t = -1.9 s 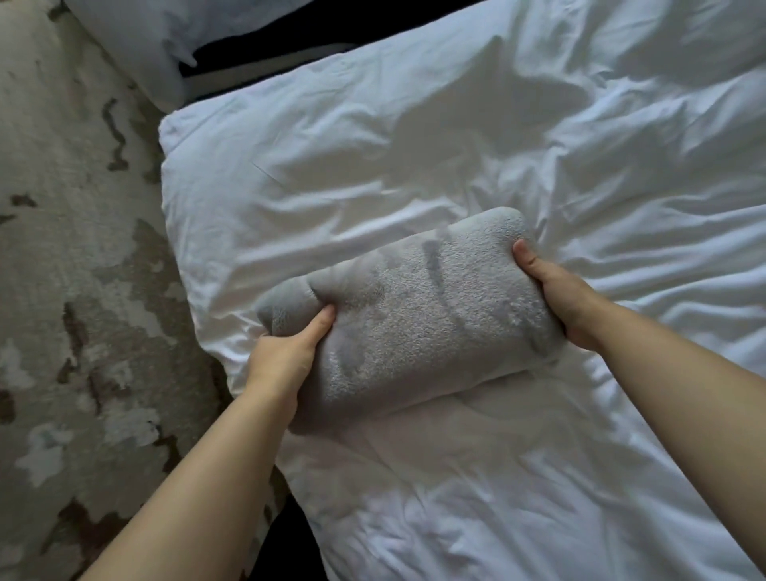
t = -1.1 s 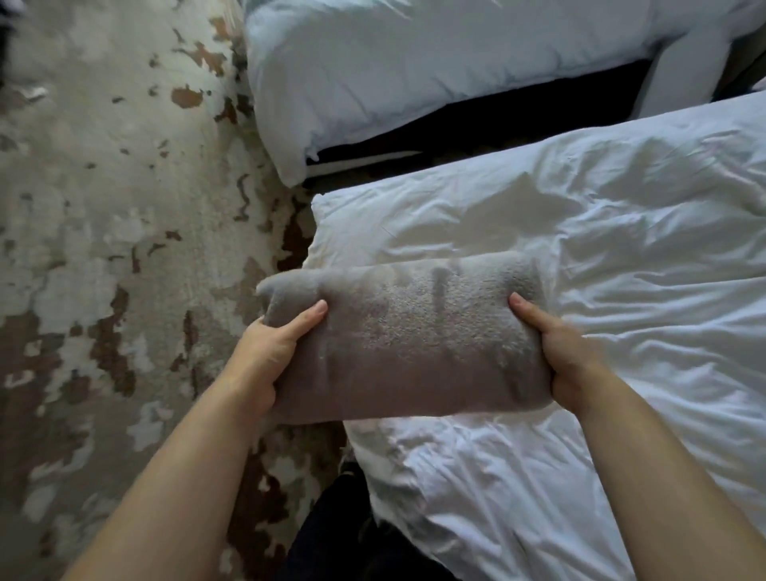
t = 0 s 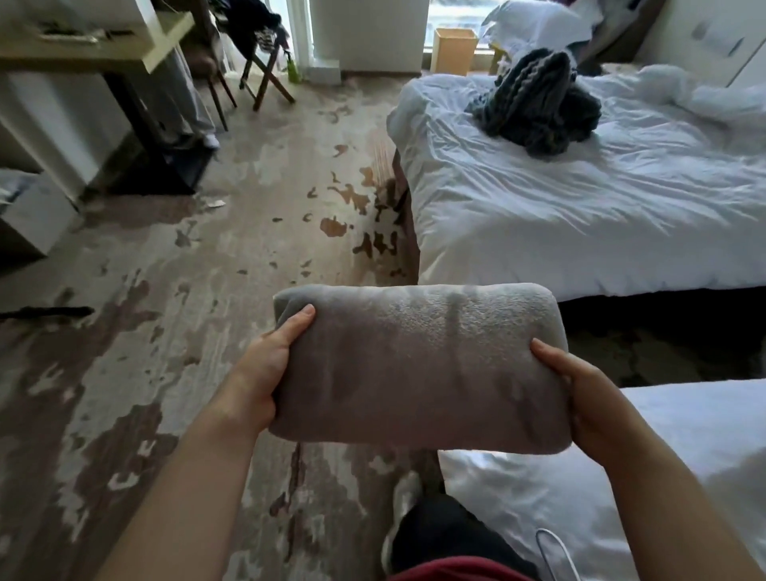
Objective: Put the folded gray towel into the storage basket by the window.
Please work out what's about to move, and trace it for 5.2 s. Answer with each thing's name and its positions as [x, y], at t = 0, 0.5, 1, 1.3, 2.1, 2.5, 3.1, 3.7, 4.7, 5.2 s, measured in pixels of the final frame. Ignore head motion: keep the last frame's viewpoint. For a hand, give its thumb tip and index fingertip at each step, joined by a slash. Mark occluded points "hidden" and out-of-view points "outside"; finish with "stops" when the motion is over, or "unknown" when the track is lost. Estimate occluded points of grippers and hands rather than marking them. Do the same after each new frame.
folded gray towel: [420, 367] [354, 169] [324, 101] [341, 63] [341, 12] outside outside outside outside outside
left hand: [318, 306]/[329, 324] [283, 131]/[289, 154] [275, 77]/[281, 95] [302, 39]/[306, 59] outside/[313, 9] outside outside outside outside outside
right hand: [530, 345]/[506, 351] [413, 150]/[405, 163] [366, 84]/[363, 99] [382, 45]/[379, 62] [370, 1]/[369, 16] outside/[403, 3] outside outside outside outside

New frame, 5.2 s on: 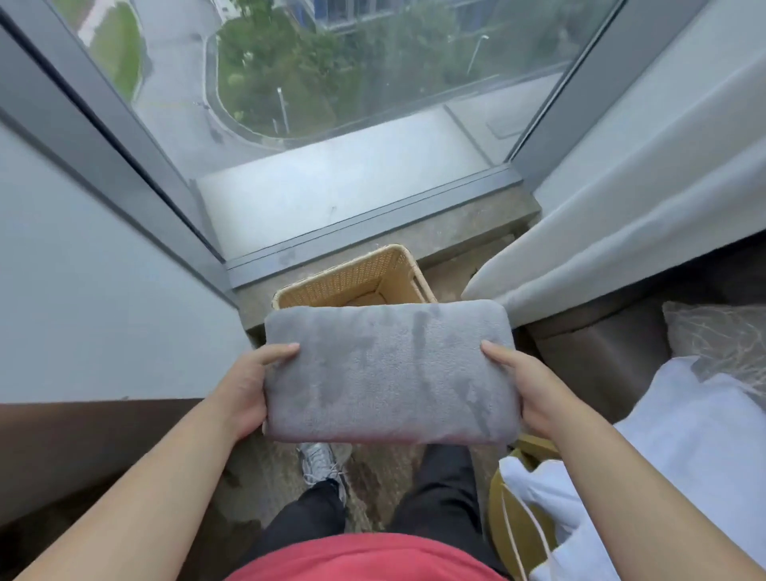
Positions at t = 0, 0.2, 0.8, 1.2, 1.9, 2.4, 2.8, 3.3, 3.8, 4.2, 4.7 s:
folded gray towel: [391, 373] [384, 336] [362, 313] [359, 331] stops
left hand: [308, 351]/[320, 349] [309, 338]/[309, 340] [321, 318]/[315, 326] [324, 332]/[316, 342] [355, 348]/[334, 320] [347, 364]/[326, 326] [350, 363]/[325, 326] [350, 365]/[324, 328] [341, 360]/[331, 337] [343, 324]/[344, 334] [204, 156]/[220, 204]
right hand: [475, 343]/[465, 352] [444, 309]/[444, 315] [389, 293]/[393, 293] [383, 315]/[387, 310] [373, 345]/[362, 307] [384, 345]/[366, 308] [382, 345]/[364, 308] [379, 345]/[364, 308] [383, 332]/[377, 315] [378, 304]/[384, 310] [410, 210]/[431, 208]

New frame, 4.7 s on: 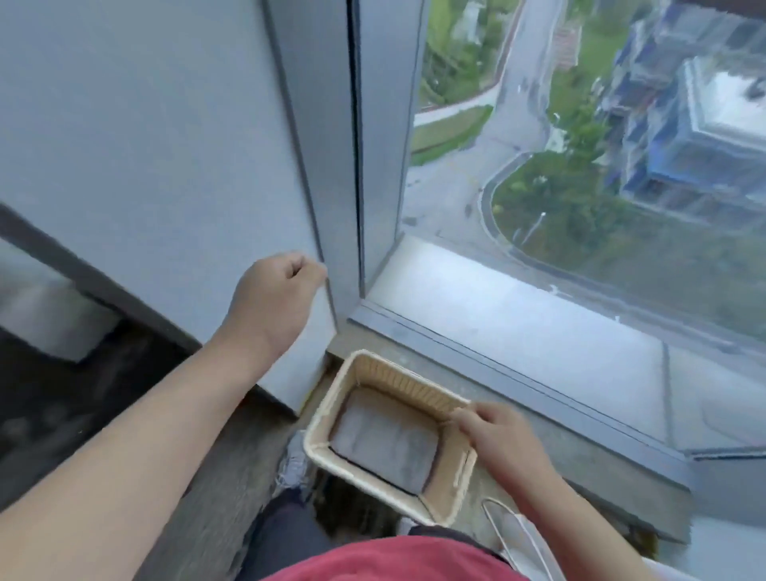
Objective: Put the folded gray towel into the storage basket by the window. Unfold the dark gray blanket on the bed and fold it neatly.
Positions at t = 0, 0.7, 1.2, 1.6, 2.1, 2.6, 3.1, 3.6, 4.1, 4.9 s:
left hand: [320, 266]/[302, 296] outside unknown

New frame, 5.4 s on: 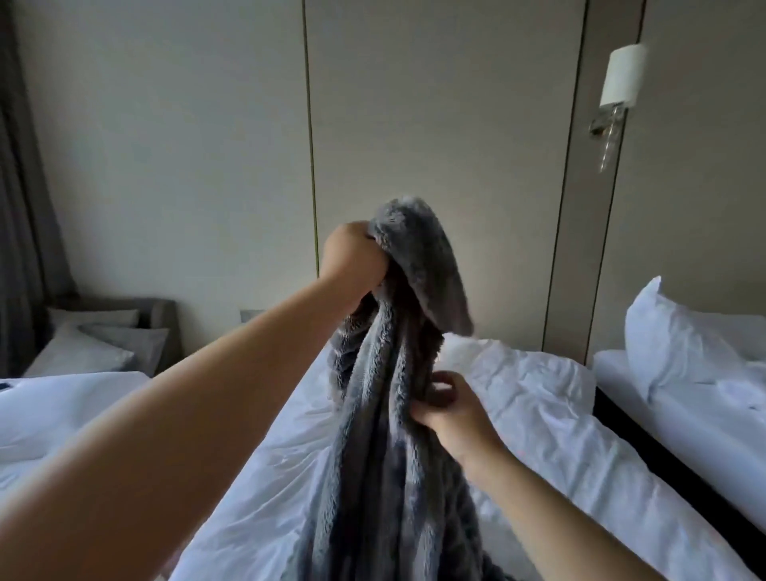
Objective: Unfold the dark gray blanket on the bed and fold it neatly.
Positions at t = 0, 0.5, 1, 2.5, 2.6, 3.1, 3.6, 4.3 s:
dark gray ribbed blanket: [389, 419] [394, 384] [439, 468] [397, 465] [404, 473] [427, 527] outside outside
left hand: [363, 251]/[387, 253] [285, 239]/[284, 244] [459, 360]/[443, 328] [397, 334]/[397, 338] [399, 341]/[399, 343] [316, 356]/[327, 343] [340, 553]/[338, 550] outside/[390, 578]
right hand: [400, 405]/[415, 385] [526, 310]/[522, 309] [430, 305]/[426, 315] [435, 444]/[438, 403] [431, 449]/[425, 428] [547, 386]/[534, 376] outside outside

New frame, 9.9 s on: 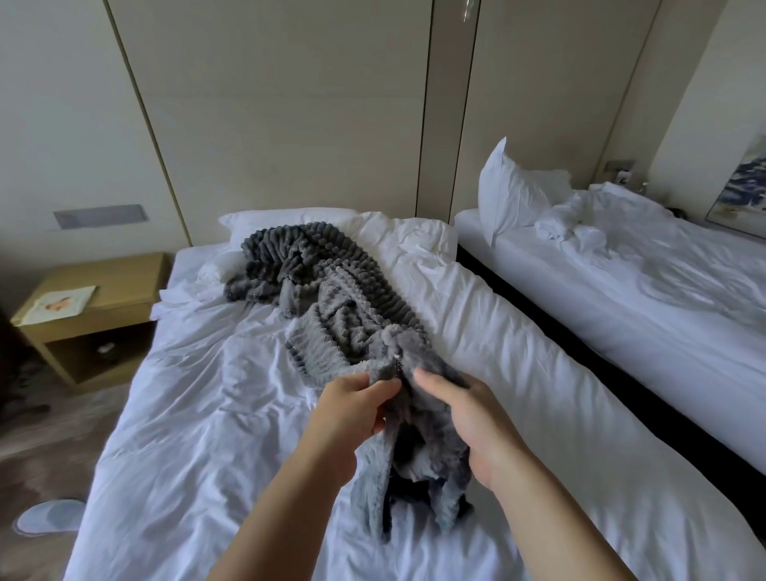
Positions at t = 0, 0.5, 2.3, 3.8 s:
dark gray ribbed blanket: [357, 335] [360, 338] [306, 345] [321, 404]
left hand: [396, 383]/[403, 393] [404, 379]/[414, 391] [112, 336]/[92, 339] [188, 550]/[205, 549]
right hand: [409, 375]/[405, 372] [407, 374]/[411, 370] [517, 316]/[508, 304] [499, 404]/[494, 406]

